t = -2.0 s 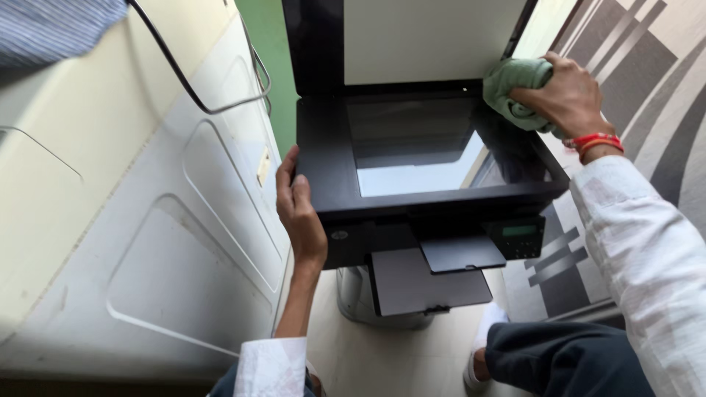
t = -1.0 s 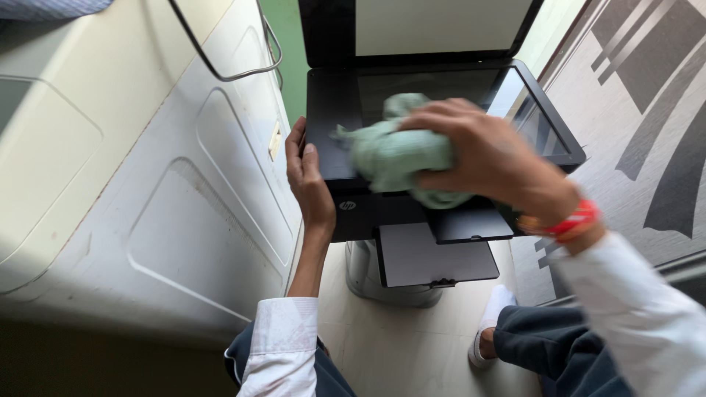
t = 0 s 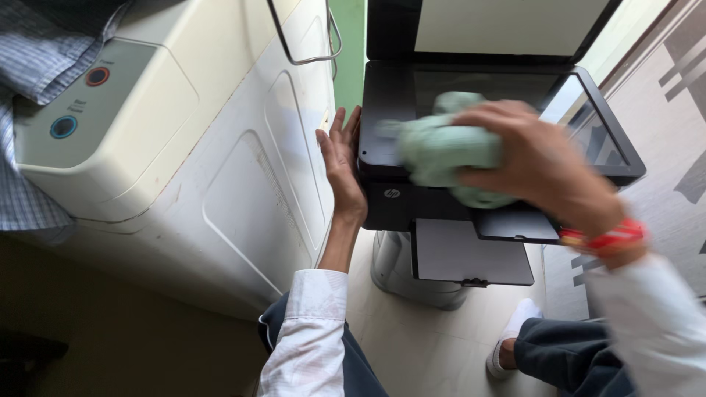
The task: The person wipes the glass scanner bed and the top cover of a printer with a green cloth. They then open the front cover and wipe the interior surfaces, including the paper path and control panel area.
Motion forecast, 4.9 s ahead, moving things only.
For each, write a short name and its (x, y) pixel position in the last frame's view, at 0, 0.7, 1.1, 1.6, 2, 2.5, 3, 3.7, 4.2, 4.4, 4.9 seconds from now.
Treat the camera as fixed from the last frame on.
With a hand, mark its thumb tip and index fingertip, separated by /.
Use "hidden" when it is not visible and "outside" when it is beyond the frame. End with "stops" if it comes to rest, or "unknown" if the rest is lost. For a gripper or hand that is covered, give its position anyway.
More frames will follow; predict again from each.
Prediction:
green cloth: (450, 149) (398, 134) (384, 77) (493, 135) (457, 79) (493, 142) (466, 77) (379, 85) (402, 143) (388, 111) (398, 128)
left hand: (318, 134)/(344, 105) (322, 132)/(349, 107) (356, 126)/(349, 107) (357, 126)/(351, 105) (359, 130)/(352, 104) (356, 129)/(345, 110) (359, 134)/(344, 111) (325, 130)/(331, 110) (349, 127)/(342, 107) (354, 134)/(344, 108) (356, 133)/(347, 106)
right hand: (467, 182)/(459, 128) (408, 155)/(404, 108) (382, 87)/(389, 46) (502, 157)/(508, 105) (457, 91)/(472, 46) (505, 170)/(503, 118) (462, 80)/(484, 45) (378, 94)/(388, 57) (403, 160)/(416, 111) (388, 121)/(402, 82) (396, 146)/(411, 95)

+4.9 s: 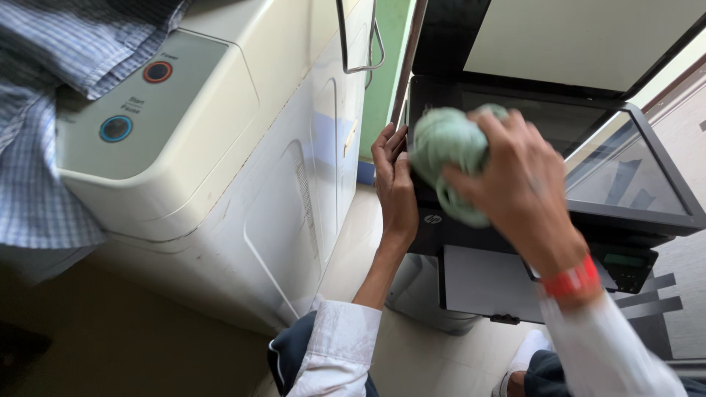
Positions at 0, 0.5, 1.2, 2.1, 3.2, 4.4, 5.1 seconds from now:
green cloth: (451, 154) (439, 82) (458, 87) (470, 105) (477, 167) (549, 175) (446, 117)
left hand: (402, 153)/(393, 123) (405, 153)/(392, 123) (404, 155)/(394, 124) (407, 158)/(396, 126) (386, 150)/(394, 124) (385, 150)/(393, 125) (403, 154)/(394, 127)
right hand: (447, 173)/(471, 121) (437, 85)/(466, 41) (453, 93)/(483, 53) (471, 114)/(498, 70) (491, 204)/(483, 151) (557, 211)/(538, 152) (450, 137)/(446, 92)

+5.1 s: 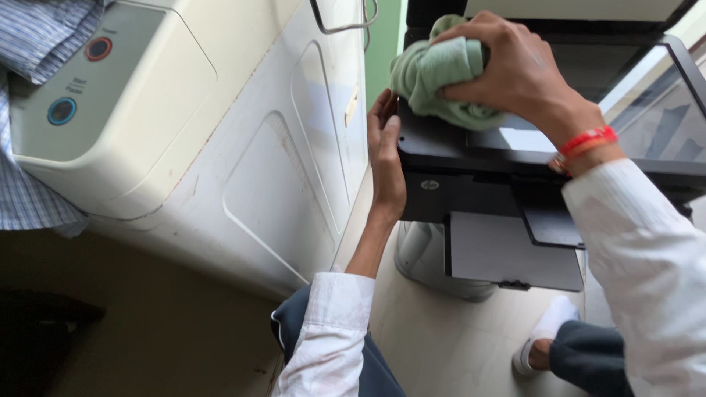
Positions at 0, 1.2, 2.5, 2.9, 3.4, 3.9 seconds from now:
green cloth: (441, 75) (480, 52) (686, 106) (687, 168) (442, 121) (421, 48)
right hand: (446, 96)/(440, 47) (481, 63)/(504, 28) (679, 113)/outside (664, 190)/(701, 135) (443, 143)/(451, 91) (424, 65)/(433, 22)

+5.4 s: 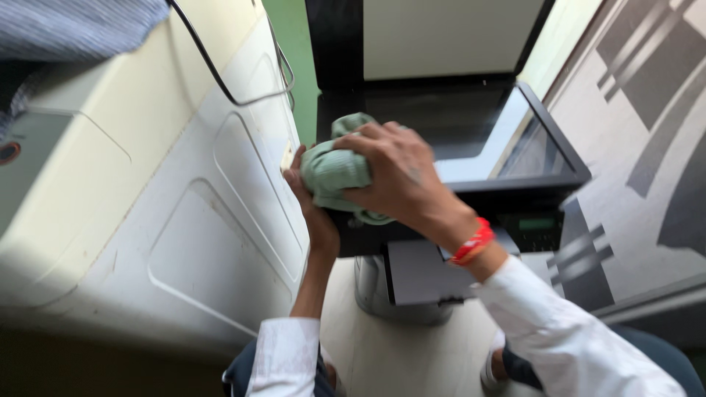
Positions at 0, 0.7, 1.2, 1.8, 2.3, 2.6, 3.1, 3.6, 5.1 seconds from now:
green cloth: (338, 172) (385, 97) (534, 133) (373, 178) (483, 174) (400, 181) (320, 115) (363, 101) (466, 169)
left hand: (282, 176)/(307, 146) (317, 168)/(298, 147) (316, 171)/(301, 149) (284, 177)/(296, 146) (278, 179)/(298, 150) (276, 180)/(288, 155) (310, 173)/(292, 155) (311, 177)/(290, 153) (310, 173)/(301, 151)
right hand: (347, 191)/(340, 150) (390, 111)/(395, 68) (536, 150)/(545, 110) (387, 203)/(365, 160) (489, 203)/(466, 153) (420, 207)/(394, 162) (324, 129)/(314, 89) (371, 117)/(364, 82) (481, 192)/(456, 155)

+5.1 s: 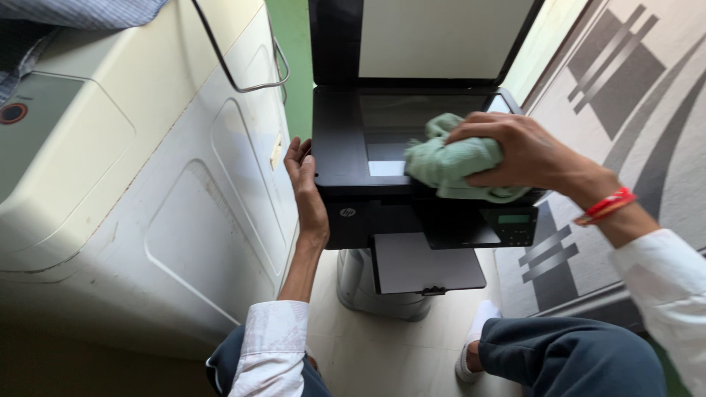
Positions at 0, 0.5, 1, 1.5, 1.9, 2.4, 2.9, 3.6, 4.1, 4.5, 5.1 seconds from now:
green cloth: (455, 161) (396, 164) (433, 167) (409, 159) (467, 136) (411, 155) (445, 156) (481, 137) (331, 155) (321, 99) (341, 136)
left hand: (308, 159)/(299, 139) (312, 158)/(299, 138) (310, 161)/(311, 135) (307, 154)/(311, 132) (312, 158)/(312, 134) (305, 159)/(308, 136) (301, 162)/(307, 138) (302, 161)/(306, 137) (278, 164)/(299, 137) (283, 160)/(289, 135) (279, 154)/(289, 134)
right hand: (467, 183)/(446, 147) (415, 189)/(389, 152) (445, 190)/(426, 150) (423, 183)/(408, 141) (469, 158)/(470, 114) (420, 178)/(413, 131) (444, 181)/(448, 134) (480, 157)/(480, 120) (348, 171)/(324, 132) (325, 114)/(312, 79) (351, 156)/(334, 114)

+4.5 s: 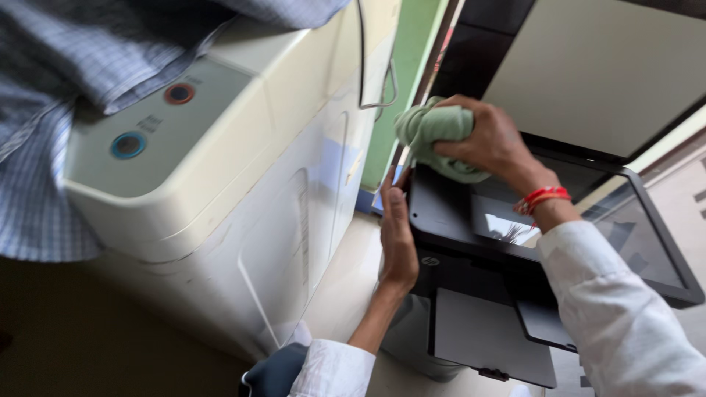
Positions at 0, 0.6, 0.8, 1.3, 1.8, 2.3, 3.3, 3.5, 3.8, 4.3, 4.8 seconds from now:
green cloth: (436, 135) (456, 184) (473, 206) (458, 138) (613, 232) (512, 232) (560, 254) (654, 277) (519, 236) (443, 184) (445, 167)
left hand: (394, 195)/(394, 164) (392, 188)/(393, 162) (391, 187)/(397, 162) (419, 193)/(411, 166) (421, 194)/(417, 169) (415, 193)/(416, 166) (411, 194)/(410, 168) (408, 194)/(409, 167) (393, 195)/(408, 164) (380, 193)/(397, 171) (393, 194)/(406, 166)
right hand: (436, 151)/(433, 112) (460, 208)/(457, 160) (479, 230)/(470, 179) (460, 152)/(471, 114) (601, 252)/(610, 204) (523, 260)/(517, 209) (571, 293)/(569, 238) (651, 307)/(653, 250) (527, 267)/(524, 216) (452, 207)/(449, 159) (451, 191)/(452, 139)

